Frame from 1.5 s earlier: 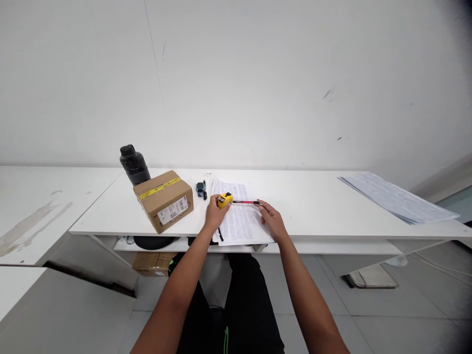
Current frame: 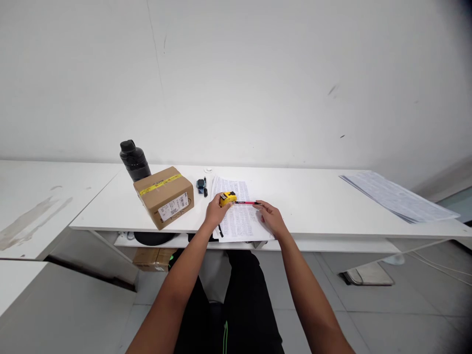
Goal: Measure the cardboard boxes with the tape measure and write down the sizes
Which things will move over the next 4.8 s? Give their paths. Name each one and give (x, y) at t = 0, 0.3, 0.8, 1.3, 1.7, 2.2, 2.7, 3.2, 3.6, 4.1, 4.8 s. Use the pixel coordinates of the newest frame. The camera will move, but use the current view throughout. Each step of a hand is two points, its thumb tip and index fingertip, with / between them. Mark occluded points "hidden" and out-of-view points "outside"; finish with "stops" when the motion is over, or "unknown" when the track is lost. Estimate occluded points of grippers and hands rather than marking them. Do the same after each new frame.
yellow tape measure: (229, 199) (228, 198) (230, 199) (230, 199) (224, 194) (169, 185) (280, 170) (270, 171) (258, 168) (242, 170) (191, 172)
left hand: (231, 202)/(227, 195) (231, 202)/(227, 195) (232, 202)/(228, 194) (233, 202)/(227, 193) (227, 199)/(221, 190) (163, 195)/(165, 197) (45, 221)/(34, 239) (56, 225)/(52, 235) (57, 222)/(56, 232) (78, 210)/(78, 215) (150, 200)/(135, 194)
right hand: (259, 210)/(255, 202) (258, 207)/(255, 202) (259, 206)/(259, 196) (257, 210)/(255, 197) (237, 207)/(237, 187) (175, 178)/(165, 179) (283, 169)/(277, 164) (277, 172)/(274, 168) (264, 172)/(263, 167) (244, 176)/(245, 168) (193, 181)/(191, 168)

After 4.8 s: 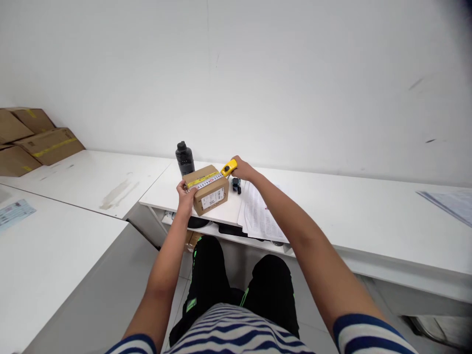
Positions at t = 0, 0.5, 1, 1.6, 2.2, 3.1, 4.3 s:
yellow tape measure: (229, 168) (235, 172) (221, 202) (219, 187) (228, 194) (224, 205) (219, 177)
left hand: (195, 188)/(184, 182) (192, 188)/(187, 191) (211, 154)/(213, 155) (207, 163)/(203, 165) (207, 165)/(206, 169) stops
right hand: (231, 176)/(229, 164) (231, 178)/(236, 165) (216, 204)/(221, 190) (220, 195)/(223, 177) (226, 201)/(233, 184) (219, 208)/(228, 208) (215, 180)/(223, 175)

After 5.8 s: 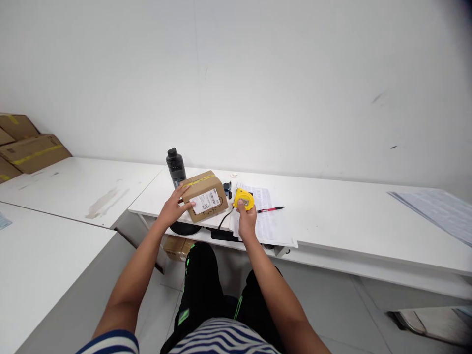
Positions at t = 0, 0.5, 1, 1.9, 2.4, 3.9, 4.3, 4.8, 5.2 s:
yellow tape measure: (243, 201) (241, 202) (226, 182) (238, 186) (248, 222) (256, 203) (258, 206) stops
red and black pen: (271, 209) (271, 209) (271, 209) (271, 209) (271, 209) (290, 208) (292, 213) stops
left hand: (193, 201)/(189, 186) (194, 190)/(193, 194) (187, 178)/(191, 179) (199, 194)/(193, 200) (228, 225)/(224, 209) (255, 197)/(253, 202) (258, 201)/(254, 206) stops
right hand: (241, 200)/(242, 200) (237, 202)/(242, 204) (221, 188)/(228, 181) (240, 193)/(237, 179) (245, 231)/(248, 212) (282, 197)/(271, 197) (278, 206)/(275, 217) (274, 211)/(275, 221) (278, 207)/(273, 215)

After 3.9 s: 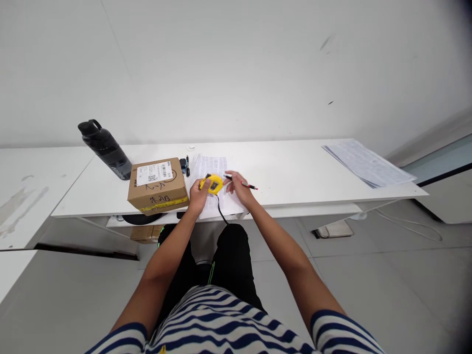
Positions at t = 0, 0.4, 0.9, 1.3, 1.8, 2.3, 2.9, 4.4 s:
red and black pen: (243, 184) (246, 187) (244, 190) (246, 190) (235, 177) (235, 176) (244, 188) (243, 189)
right hand: (235, 174)/(226, 174) (233, 183)/(232, 193) (230, 188)/(231, 197) (233, 184)/(230, 191) (233, 179)/(228, 177) (229, 190)/(233, 177) (230, 189)/(232, 197) (230, 191)/(235, 200)

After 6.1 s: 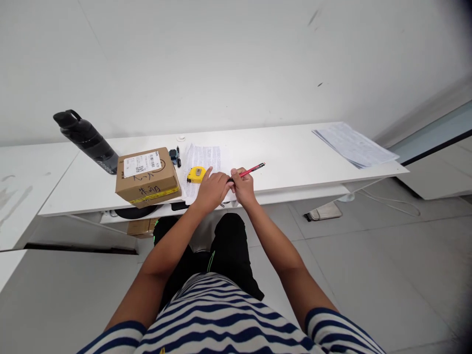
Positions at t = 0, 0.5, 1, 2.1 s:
red and black pen: (247, 172) (240, 174) (239, 177) (214, 170)
left hand: (230, 184)/(230, 183) (220, 183)/(222, 188) (218, 187)/(218, 179) (135, 181)/(118, 172)
right hand: (232, 170)/(234, 179) (238, 161)/(229, 177) (246, 162)/(232, 177) (189, 187)/(194, 174)

